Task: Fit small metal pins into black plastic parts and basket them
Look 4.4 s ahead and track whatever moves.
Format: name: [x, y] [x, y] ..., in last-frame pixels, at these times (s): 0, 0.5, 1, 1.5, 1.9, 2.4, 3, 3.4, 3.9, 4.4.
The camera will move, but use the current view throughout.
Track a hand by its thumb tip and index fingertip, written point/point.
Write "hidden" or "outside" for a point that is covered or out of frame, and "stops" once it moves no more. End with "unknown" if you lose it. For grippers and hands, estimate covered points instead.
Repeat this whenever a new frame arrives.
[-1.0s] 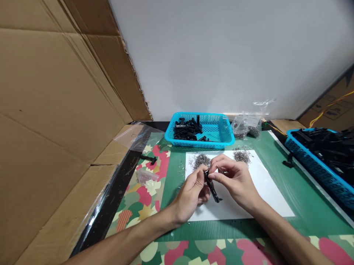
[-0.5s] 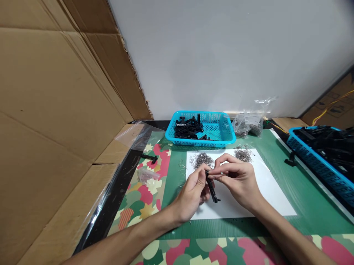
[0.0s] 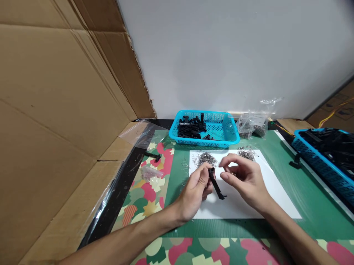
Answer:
black plastic part: [216, 184] [218, 172] [224, 180] [224, 184] [224, 186] [223, 187] [227, 183] [220, 180] stops
left hand: [209, 166]/[213, 178] [214, 171]/[217, 166] [222, 186]/[219, 179] [222, 189]/[222, 185] [222, 188]/[220, 188] [221, 188]/[222, 191] [223, 189]/[222, 184] [220, 184]/[220, 179] [219, 184]/[219, 180] [219, 186]/[218, 182]
right hand: [217, 175]/[217, 169] [222, 177]/[228, 182] [230, 164]/[228, 173] [226, 158]/[229, 180] [221, 162]/[227, 182] [222, 165]/[226, 185] [239, 154]/[242, 182] [223, 174]/[223, 181] [224, 183]/[221, 186] [223, 182]/[221, 186]

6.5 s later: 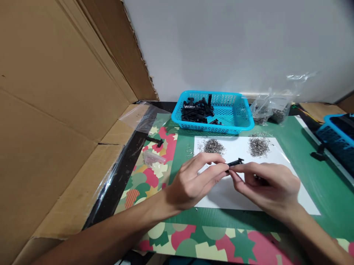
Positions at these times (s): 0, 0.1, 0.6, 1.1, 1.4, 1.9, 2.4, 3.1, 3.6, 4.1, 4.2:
black plastic part: [234, 163] [227, 168] [229, 161] [222, 159] [222, 158] [226, 159] [227, 159] [225, 158] [225, 160] [226, 163] [227, 163]
thin metal rod tool: hidden hidden hidden hidden hidden [242, 194] [238, 185] [237, 184] [237, 184] hidden hidden
left hand: [222, 174]/[230, 169] [223, 172]/[229, 167] [228, 172]/[223, 165] [211, 164]/[215, 173] [213, 165]/[217, 173] [211, 165]/[219, 174] [212, 163]/[218, 172] [211, 163]/[216, 170] [210, 164]/[215, 173] [214, 168]/[216, 177] [211, 167]/[215, 178]
right hand: [233, 172]/[231, 175] [232, 171]/[231, 175] [233, 171]/[233, 175] [239, 174]/[231, 169] [242, 180]/[228, 169] [244, 182]/[230, 168] [241, 173]/[227, 168] [239, 170]/[226, 168] [241, 169]/[226, 168] [230, 170]/[231, 173] [229, 169]/[231, 174]

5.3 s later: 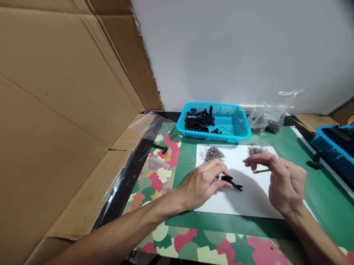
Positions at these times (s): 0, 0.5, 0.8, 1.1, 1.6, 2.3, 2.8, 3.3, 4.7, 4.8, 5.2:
black plastic part: [231, 183] [234, 188] [232, 188] [233, 187] [230, 184] [232, 183] [231, 184] [235, 177] [227, 169] stops
thin metal rod tool: [263, 171] [256, 170] [252, 169] [248, 169] [245, 168] [248, 162] [246, 168] [293, 158] hidden hidden hidden
left hand: [232, 184]/[230, 180] [231, 190]/[228, 190] [229, 189]/[225, 192] [228, 187]/[227, 193] [225, 181]/[229, 190] [229, 184]/[228, 189] [226, 181]/[227, 189] [228, 183]/[231, 174] [224, 177]/[227, 175] stops
right hand: [272, 159]/[250, 166] [239, 156]/[240, 183] [235, 159]/[240, 186] [236, 163]/[239, 188] [236, 164]/[234, 184] [238, 156]/[239, 181] [235, 162]/[236, 185] [328, 135]/[289, 149] [248, 156]/[248, 159] stops

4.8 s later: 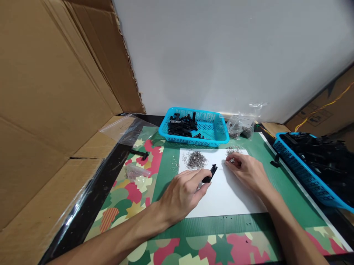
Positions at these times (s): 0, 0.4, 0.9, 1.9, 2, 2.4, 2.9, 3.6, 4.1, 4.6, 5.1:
black plastic part: [210, 174] [211, 173] [211, 176] [214, 183] [214, 183] [214, 181] [213, 180] [207, 172] [211, 175] [212, 175] [207, 168]
left hand: [207, 183]/[211, 180] [208, 183]/[211, 182] [208, 185]/[212, 182] [213, 193]/[217, 188] [213, 193]/[217, 187] [211, 191]/[217, 182] [211, 191]/[216, 181] [211, 184]/[216, 177] [213, 176]/[212, 182] [214, 178]/[210, 185] [209, 176]/[213, 177]
right hand: [227, 161]/[227, 163] [227, 162]/[226, 162] [225, 162]/[228, 166] [217, 175]/[222, 180] [217, 174]/[222, 180] [215, 173]/[221, 181] [217, 170]/[221, 180] [216, 170]/[217, 173] [217, 178]/[219, 181] [214, 178]/[213, 175] [219, 169]/[221, 172]

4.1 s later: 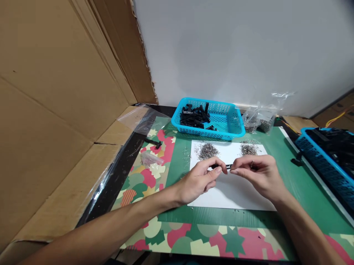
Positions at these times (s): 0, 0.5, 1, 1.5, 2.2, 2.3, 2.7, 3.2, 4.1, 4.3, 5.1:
black plastic part: [224, 166] [224, 166] [219, 158] [222, 170] [223, 173] [223, 173] [223, 172] [223, 171] [218, 153] stops
small metal pin: hidden hidden hidden hidden hidden hidden hidden hidden [226, 164] [225, 165] [218, 163]
left hand: [226, 167]/[224, 173] [227, 169]/[222, 176] [221, 167]/[224, 168] [224, 176]/[228, 167] [225, 180]/[229, 168] [225, 181]/[229, 169] [224, 180]/[230, 170] [224, 179]/[228, 168] [217, 165]/[227, 162] [217, 166]/[224, 166] [221, 165]/[222, 169]
right hand: [230, 169]/[231, 173] [227, 170]/[225, 166] [233, 161]/[233, 164] [229, 164]/[233, 169] [228, 166]/[235, 173] [227, 165]/[236, 173] [227, 165]/[233, 175] [247, 144]/[235, 153] [227, 163]/[226, 164] [227, 162]/[228, 166] [220, 161]/[220, 164]

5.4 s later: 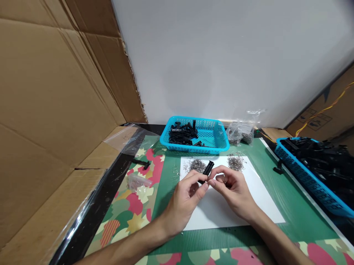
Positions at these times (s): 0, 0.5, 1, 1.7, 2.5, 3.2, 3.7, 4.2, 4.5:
left hand: [210, 183]/[213, 185] [208, 181]/[208, 183] [204, 185]/[208, 187] [208, 184]/[208, 185] [208, 187]/[210, 184] [203, 181]/[207, 183] [204, 180]/[207, 183] [204, 183]/[208, 182] [206, 191]/[210, 187]
right hand: [209, 180]/[209, 183] [211, 182]/[206, 182] [211, 185]/[206, 185] [210, 181]/[211, 187] [206, 188]/[212, 193] [210, 183]/[209, 188] [213, 184]/[212, 188] [214, 202]/[212, 205] [217, 200]/[215, 207]

